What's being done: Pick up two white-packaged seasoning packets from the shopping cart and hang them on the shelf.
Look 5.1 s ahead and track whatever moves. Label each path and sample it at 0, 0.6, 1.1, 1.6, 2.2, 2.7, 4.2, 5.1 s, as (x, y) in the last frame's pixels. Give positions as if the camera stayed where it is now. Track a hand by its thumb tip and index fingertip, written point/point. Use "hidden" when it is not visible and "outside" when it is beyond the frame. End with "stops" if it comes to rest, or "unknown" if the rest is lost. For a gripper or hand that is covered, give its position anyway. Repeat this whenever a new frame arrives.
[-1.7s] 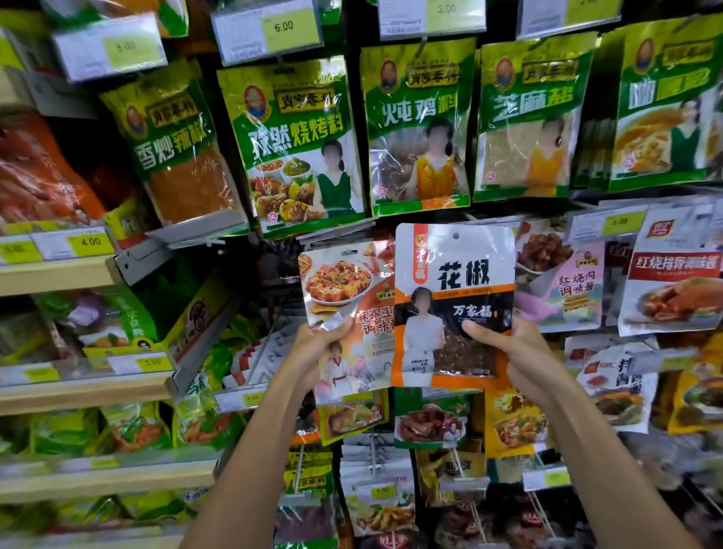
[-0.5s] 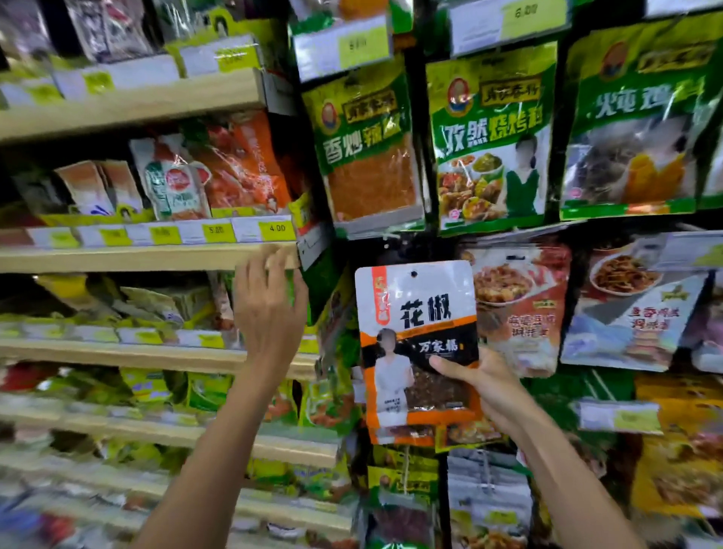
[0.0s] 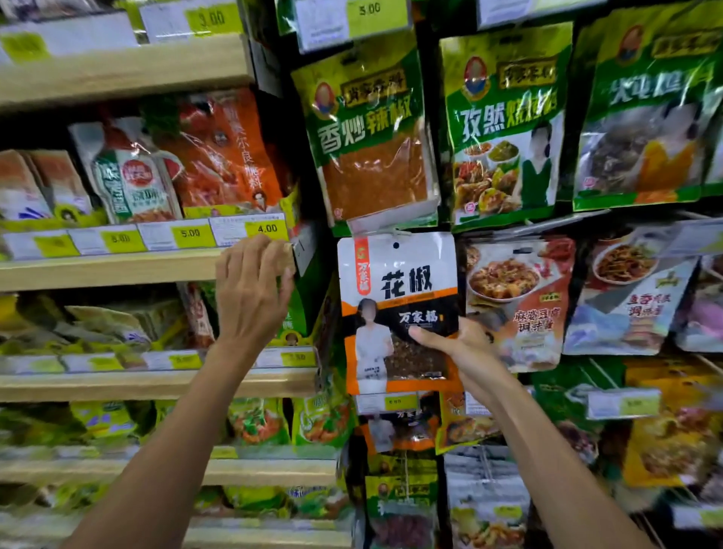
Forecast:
white and orange peppercorn packet: (400, 312) (399, 306) (398, 307) (392, 287) (396, 276) stops
left hand: (283, 257)/(273, 241) (282, 258)/(272, 243) (281, 257)/(273, 243) (282, 257)/(273, 242) (291, 264)/(291, 246) (576, 515)/(589, 529) outside outside
right hand: (407, 330)/(406, 313) (403, 322)/(409, 306) (402, 322)/(410, 308) (394, 297)/(406, 286) (419, 335)/(433, 322) outside outside outside

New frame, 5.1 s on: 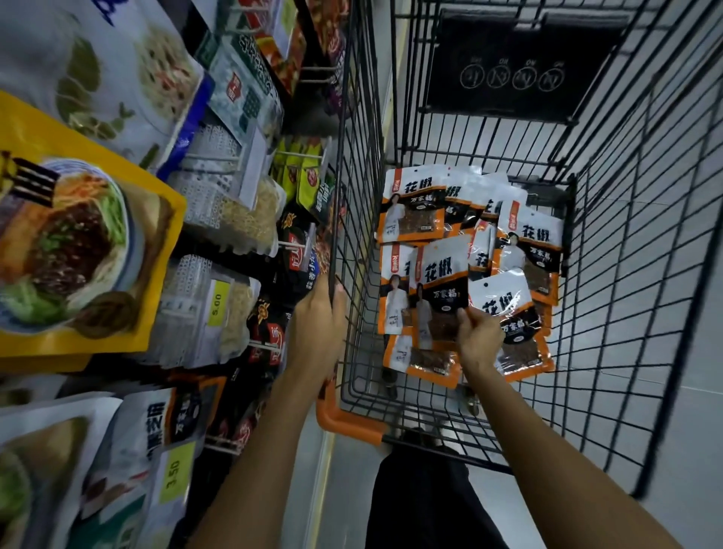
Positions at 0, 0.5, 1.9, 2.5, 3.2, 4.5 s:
white and orange peppercorn packet: (443, 292) (449, 289) (414, 281) hidden hidden hidden
white and orange peppercorn packet: (508, 324) (508, 324) (513, 305) (546, 383) hidden hidden
left hand: (339, 282)/(333, 276) (441, 275)/(427, 266) (421, 274)/(394, 260) unknown
right hand: (463, 309)/(457, 313) (493, 321)/(475, 327) (507, 318)/(521, 316) (561, 386)/(565, 379) unknown

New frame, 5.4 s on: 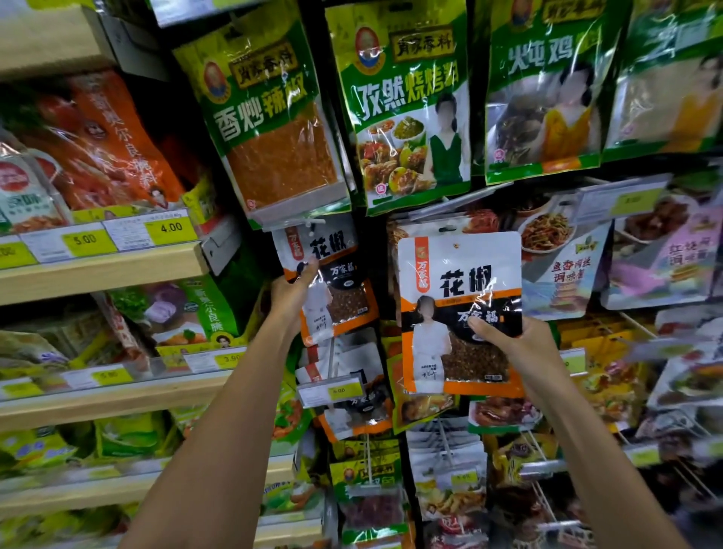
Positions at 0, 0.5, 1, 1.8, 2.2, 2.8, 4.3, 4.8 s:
white and orange peppercorn packet: (328, 275) (305, 274) hidden hidden hidden hidden hidden hidden
white and orange peppercorn packet: (461, 314) (395, 315) (336, 306) (332, 284) (335, 272) (329, 274) stops
left hand: (316, 256)/(308, 271) (244, 295)/(243, 288) (174, 255)/(163, 243) (172, 254)/(167, 244) (173, 260)/(163, 245) (302, 369)/(306, 352) outside outside
right hand: (467, 319)/(471, 326) (402, 321)/(414, 326) (338, 309)/(345, 313) (330, 283)/(353, 267) (336, 272)/(351, 266) (451, 403)/(437, 400) outside outside

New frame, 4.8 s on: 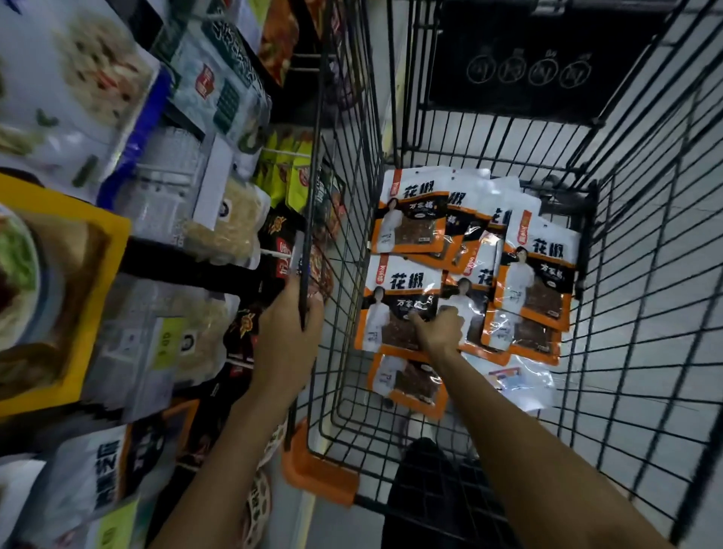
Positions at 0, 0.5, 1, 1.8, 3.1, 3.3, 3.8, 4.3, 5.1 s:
white and orange peppercorn packet: (398, 307) (423, 305) (475, 307) (429, 279) (352, 406) hidden hidden hidden hidden
white and orange peppercorn packet: (538, 269) (538, 269) (538, 269) (522, 277) (652, 287) hidden hidden hidden hidden
left hand: (314, 289)/(312, 282) (311, 288)/(317, 285) (471, 311)/(453, 298) (444, 273)/(390, 272) (358, 439)/(291, 366) unknown
right hand: (411, 312)/(434, 316) (441, 306)/(443, 300) (510, 310)/(490, 303) (519, 287)/(543, 291) (714, 352)/(667, 341) unknown

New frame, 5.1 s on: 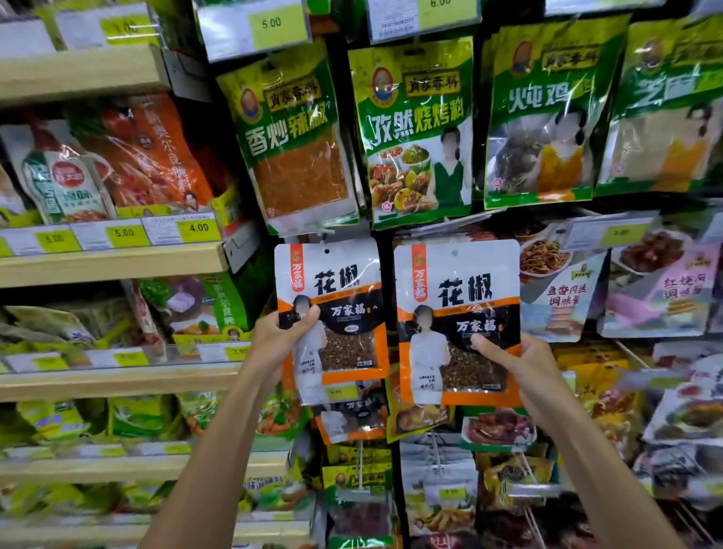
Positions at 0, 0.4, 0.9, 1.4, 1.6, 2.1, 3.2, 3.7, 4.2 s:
white and orange peppercorn packet: (332, 314) (324, 314) (322, 303) (329, 286) (329, 282) (306, 274) hidden hidden hidden
white and orange peppercorn packet: (459, 323) (444, 320) (427, 319) (418, 322) (419, 326) (370, 332) (324, 293) (332, 283) (333, 282)
left hand: (319, 312)/(304, 334) (310, 314)/(306, 316) (315, 304)/(313, 296) (323, 278)/(312, 285) (326, 273)/(314, 287) (252, 300)/(253, 292) (194, 255)/(190, 244) (197, 261)/(186, 243) (338, 372)/(336, 352)
right hand: (470, 341)/(479, 344) (458, 338)/(453, 330) (441, 339)/(441, 322) (436, 344)/(436, 332) (437, 344)/(437, 343) (390, 348)/(388, 341) (336, 299)/(344, 287) (350, 300)/(359, 298) (477, 425)/(469, 413)

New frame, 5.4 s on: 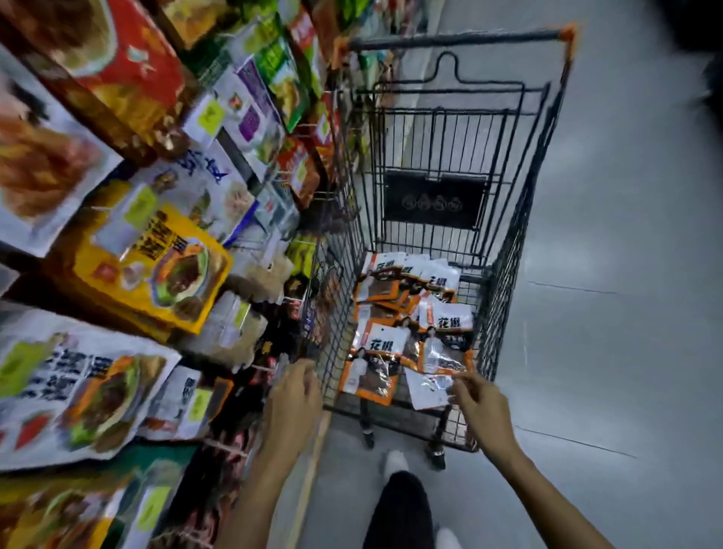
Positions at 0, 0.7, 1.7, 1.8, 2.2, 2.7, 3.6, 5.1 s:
white and orange peppercorn packet: (377, 362) (372, 352) (379, 302) (381, 307) (373, 318) (370, 319) (267, 349) hidden
white and orange peppercorn packet: (447, 336) (447, 336) (447, 336) (447, 336) (443, 335) (438, 340) (389, 300) hidden
left hand: (311, 375)/(312, 365) (311, 309)/(308, 298) (375, 295)/(374, 299) (381, 308)/(378, 311) (376, 322)/(368, 317) (373, 321)/(360, 319) (267, 351)/(246, 337) unknown
right hand: (455, 383)/(449, 381) (387, 365)/(391, 366) (406, 315)/(401, 311) (403, 316)/(399, 314) (440, 334)/(450, 337) (433, 341)/(466, 346) (401, 303)/(405, 306) unknown

